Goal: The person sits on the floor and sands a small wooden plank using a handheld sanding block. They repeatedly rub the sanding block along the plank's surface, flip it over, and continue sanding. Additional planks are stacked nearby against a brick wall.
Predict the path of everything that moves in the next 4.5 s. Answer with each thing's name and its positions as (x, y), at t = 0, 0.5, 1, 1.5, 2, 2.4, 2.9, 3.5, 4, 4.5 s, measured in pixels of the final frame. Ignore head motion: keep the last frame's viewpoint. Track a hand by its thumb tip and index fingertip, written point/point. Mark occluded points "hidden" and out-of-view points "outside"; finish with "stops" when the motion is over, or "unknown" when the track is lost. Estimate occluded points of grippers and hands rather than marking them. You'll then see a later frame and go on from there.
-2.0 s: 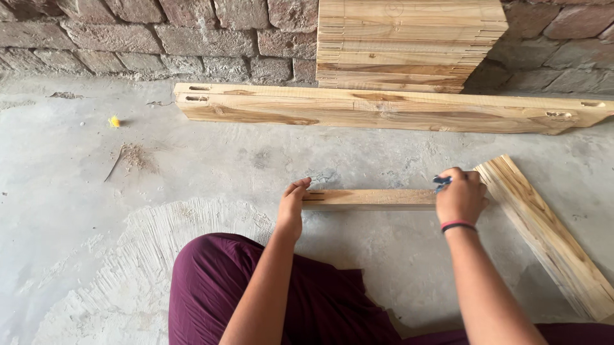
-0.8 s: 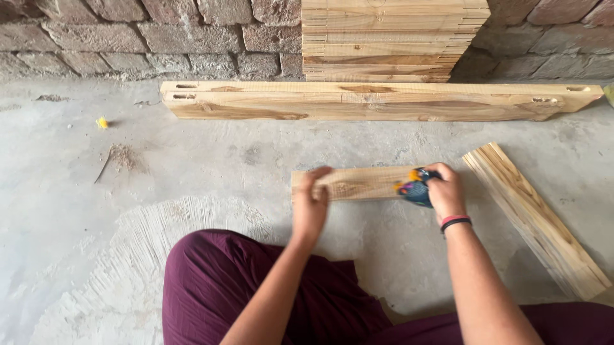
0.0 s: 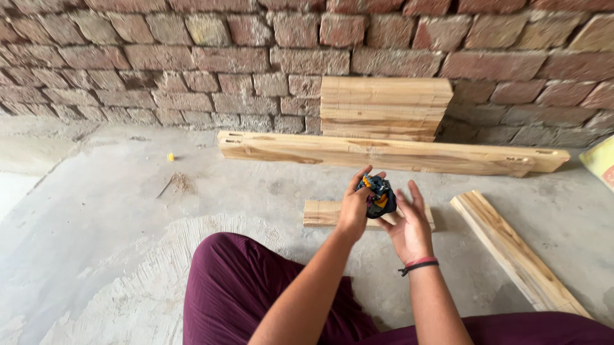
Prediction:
short slotted wooden plank: (368, 217) (368, 217) (368, 217) (368, 217) (362, 213) (361, 212) stops
blue and yellow sanding pad: (377, 196) (359, 164) (330, 180) (343, 199) (305, 199) (302, 214) (296, 208) (376, 214) (348, 216) (365, 214)
left hand: (372, 193)/(374, 167) (356, 162)/(359, 151) (326, 184)/(329, 165) (302, 221)/(297, 196) (306, 232)/(300, 198) (306, 229)/(300, 195) (305, 224)/(301, 197) (303, 231)/(299, 196) (307, 232)/(298, 197) (313, 228)/(295, 196)
right hand: (399, 202)/(402, 185) (368, 160)/(362, 148) (329, 177)/(328, 162) (337, 209)/(339, 190) (309, 200)/(302, 192) (309, 214)/(300, 209) (299, 209)/(296, 204) (379, 216)/(374, 210) (345, 221)/(345, 211) (364, 219)/(360, 213)

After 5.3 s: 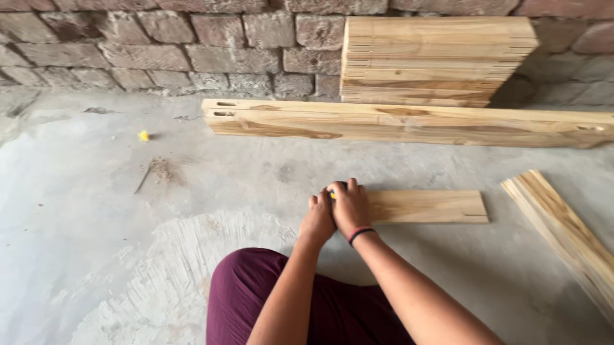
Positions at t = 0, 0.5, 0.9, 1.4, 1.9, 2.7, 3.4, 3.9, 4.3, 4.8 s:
blue and yellow sanding pad: (336, 192) (422, 191) (391, 204) (386, 180) (434, 202) (393, 191) (441, 187) (372, 200) (452, 186) (436, 200)
left hand: (338, 210)/(323, 185) (348, 219)/(324, 182) (346, 222)/(320, 184) (346, 220)/(320, 182) (342, 223)/(319, 181) (345, 223)/(322, 181) (341, 225)/(319, 182) (344, 225)/(321, 182) stops
right hand: (334, 195)/(330, 187) (418, 198)/(415, 185) (389, 214)/(384, 201) (388, 191)/(379, 178) (430, 213)/(426, 197) (390, 199)/(387, 183) (440, 197)/(437, 183) (372, 213)/(368, 197) (445, 196)/(446, 179) (437, 211)/(430, 197)

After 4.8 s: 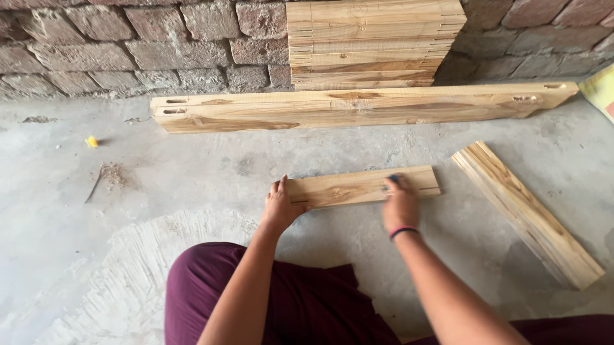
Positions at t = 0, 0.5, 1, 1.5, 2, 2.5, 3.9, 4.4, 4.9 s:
short slotted wooden plank: (363, 186) (361, 189) (356, 185) (365, 184) (358, 191) (363, 175) stops
blue and yellow sanding pad: (392, 182) (362, 176) (413, 177) (327, 192) (423, 171) (441, 165) (345, 158) (432, 141) (437, 166)
left hand: (309, 211)/(282, 175) (300, 205)/(282, 176) (297, 201)/(282, 176) (296, 198)/(286, 178) (291, 192)/(285, 185) (285, 173)/(283, 175) (285, 173)/(287, 175) stops
right hand: (394, 193)/(387, 180) (361, 182)/(354, 176) (413, 190)/(405, 177) (332, 202)/(321, 193) (418, 171)/(420, 161) (436, 159)/(441, 151) (345, 170)/(338, 157) (424, 157)/(424, 139) (430, 159)/(433, 152)

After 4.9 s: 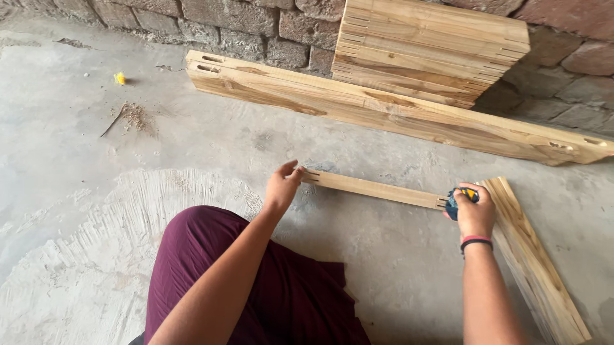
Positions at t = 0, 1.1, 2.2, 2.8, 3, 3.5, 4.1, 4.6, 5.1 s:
short slotted wooden plank: (379, 190) (374, 199) (377, 204) (395, 221) (395, 221) (395, 221) (387, 199) stops
blue and yellow sanding pad: (460, 200) (476, 229) (384, 196) (406, 224) (419, 209) (429, 213) (392, 193) (367, 187) (417, 208)
left hand: (301, 167)/(298, 163) (301, 187)/(298, 167) (304, 188)/(301, 172) (415, 209)/(404, 190) (433, 192)/(424, 187) (433, 191)/(428, 192) (333, 179)/(331, 163) (324, 182)/(325, 171) (325, 181)/(326, 168)
right hand: (455, 192)/(459, 185) (470, 235)/(469, 225) (387, 209)/(386, 189) (402, 225)/(420, 204) (431, 228)/(452, 193) (454, 230)/(459, 196) (398, 200)/(395, 179) (360, 195)/(359, 183) (412, 207)/(413, 195)

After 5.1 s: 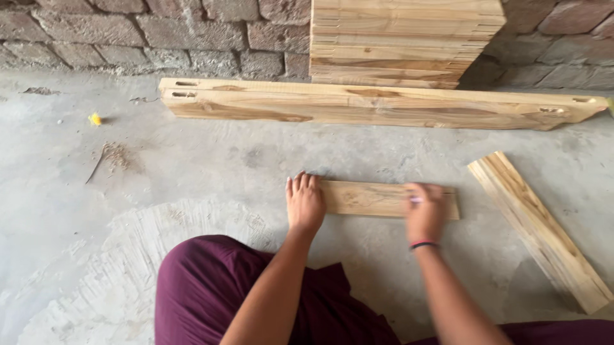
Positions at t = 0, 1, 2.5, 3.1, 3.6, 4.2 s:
short slotted wooden plank: (382, 199) (385, 213) (535, 212) (527, 219) (517, 216) (543, 219)
blue and yellow sanding pad: (414, 198) (477, 186) (567, 263) (553, 274) (542, 272) (478, 123)
left hand: (318, 190)/(317, 175) (368, 236)/(363, 189) (480, 177)/(458, 150) (476, 161)/(461, 158) (472, 172)/(469, 167) (397, 106)/(407, 65)
right hand: (409, 198)/(408, 186) (467, 192)/(477, 188) (537, 248)/(562, 208) (528, 263)/(565, 231) (526, 265)/(556, 230) (468, 127)/(482, 76)

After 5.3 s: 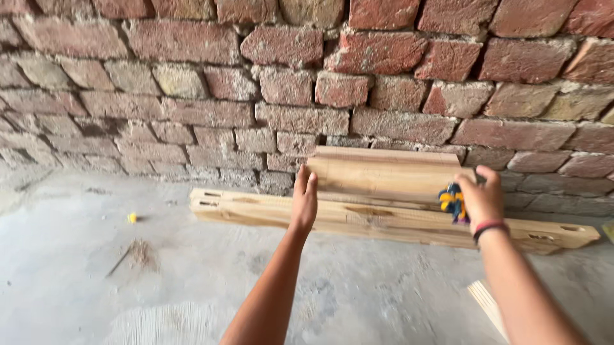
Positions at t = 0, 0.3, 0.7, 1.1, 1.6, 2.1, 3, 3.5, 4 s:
blue and yellow sanding pad: (453, 201) (440, 292) (436, 342) (416, 317) (341, 323) (349, 303) (334, 295) (311, 299) (307, 279)
short slotted wooden plank: (389, 178) (381, 266) (377, 303) (371, 309) (371, 309) (371, 309) (372, 307) (377, 304) (381, 304)
left hand: (313, 173)/(303, 164) (314, 256)/(298, 241) (318, 297)/(297, 278) (345, 316)/(344, 296) (337, 321)/(338, 308) (350, 315)/(342, 292) (320, 296)/(319, 284) (300, 291)/(302, 277) (301, 288)/(305, 278)
right hand: (458, 177)/(477, 170) (449, 271)/(470, 267) (433, 315)/(450, 302) (424, 292)/(428, 288) (335, 339)/(345, 297) (344, 317)/(356, 285) (338, 308)/(329, 288) (312, 309)/(308, 297) (309, 288)/(305, 277)

